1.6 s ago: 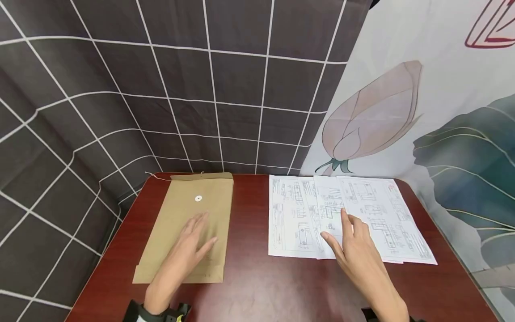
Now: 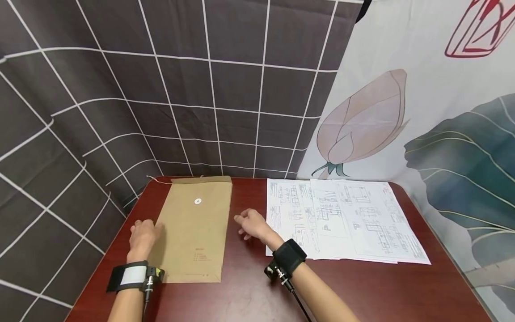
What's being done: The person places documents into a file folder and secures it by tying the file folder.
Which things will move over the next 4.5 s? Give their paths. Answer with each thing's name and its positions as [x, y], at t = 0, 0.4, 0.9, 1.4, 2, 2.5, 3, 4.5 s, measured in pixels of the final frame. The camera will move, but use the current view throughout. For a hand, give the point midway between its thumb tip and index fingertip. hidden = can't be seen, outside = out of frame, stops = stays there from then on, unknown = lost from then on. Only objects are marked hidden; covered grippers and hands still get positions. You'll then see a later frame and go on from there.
brown kraft file folder with string tie: [191, 227] [191, 228] [196, 231] [202, 227] [220, 202] [232, 202] [241, 192] [260, 160]
left hand: [157, 227] [159, 225] [161, 224] [166, 215] [181, 192] [196, 183] [202, 183] [248, 227]
right hand: [239, 219] [230, 230] [228, 235] [237, 227] [258, 207] [267, 208] [278, 210] [278, 204]

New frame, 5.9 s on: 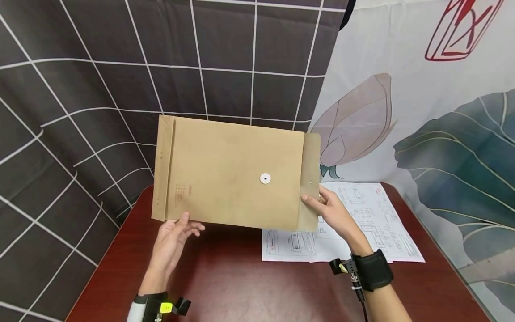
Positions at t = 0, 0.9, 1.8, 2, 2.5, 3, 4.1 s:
brown kraft file folder with string tie: [235, 174] [236, 182] [230, 191] [230, 191] [221, 211] [212, 227] [207, 238]
left hand: [191, 225] [211, 236] [270, 232] [257, 228] [248, 225] [242, 233] [290, 236]
right hand: [306, 192] [297, 195] [288, 203] [289, 203] [284, 216] [279, 239] [343, 233]

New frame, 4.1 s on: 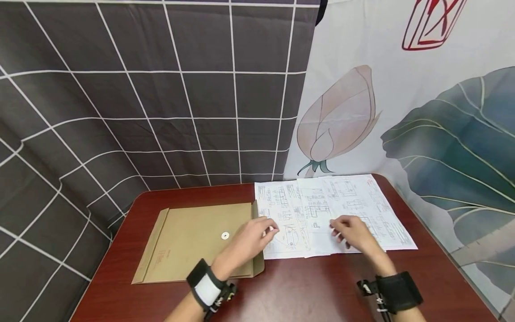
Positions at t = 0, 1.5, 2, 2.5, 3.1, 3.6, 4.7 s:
white sheet with drawings and red mark: [361, 211] [361, 211] [361, 211] [361, 208] [359, 206] [357, 205] [372, 198]
left hand: [282, 233] [350, 223] [355, 233] [352, 230] [351, 232] [347, 224] [349, 217]
right hand: [335, 226] [416, 239] [414, 240] [405, 239] [402, 238] [398, 236] [408, 233]

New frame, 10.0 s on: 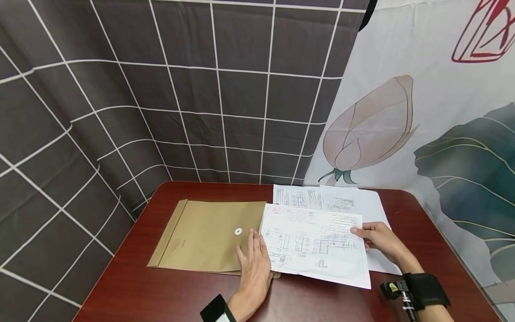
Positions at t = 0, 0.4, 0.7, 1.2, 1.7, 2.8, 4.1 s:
white sheet with drawings and red mark: [315, 241] [307, 236] [301, 235] [288, 234] [279, 235] [281, 236] [270, 222]
right hand: [354, 231] [344, 222] [338, 220] [330, 216] [316, 214] [296, 215] [276, 220]

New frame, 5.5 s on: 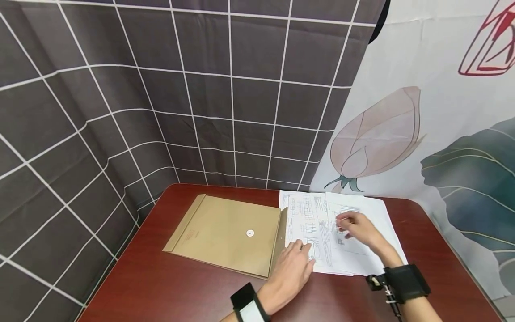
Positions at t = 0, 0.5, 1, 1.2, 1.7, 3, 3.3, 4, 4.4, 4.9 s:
white sheet with sparse drawings: [361, 234] [361, 234] [361, 234] [361, 234] [361, 234] [371, 236] [375, 231] [373, 217] [365, 215] [353, 223]
left hand: [315, 254] [335, 248] [341, 252] [342, 252] [345, 257] [348, 243] [346, 243] [341, 242] [332, 228] [301, 198]

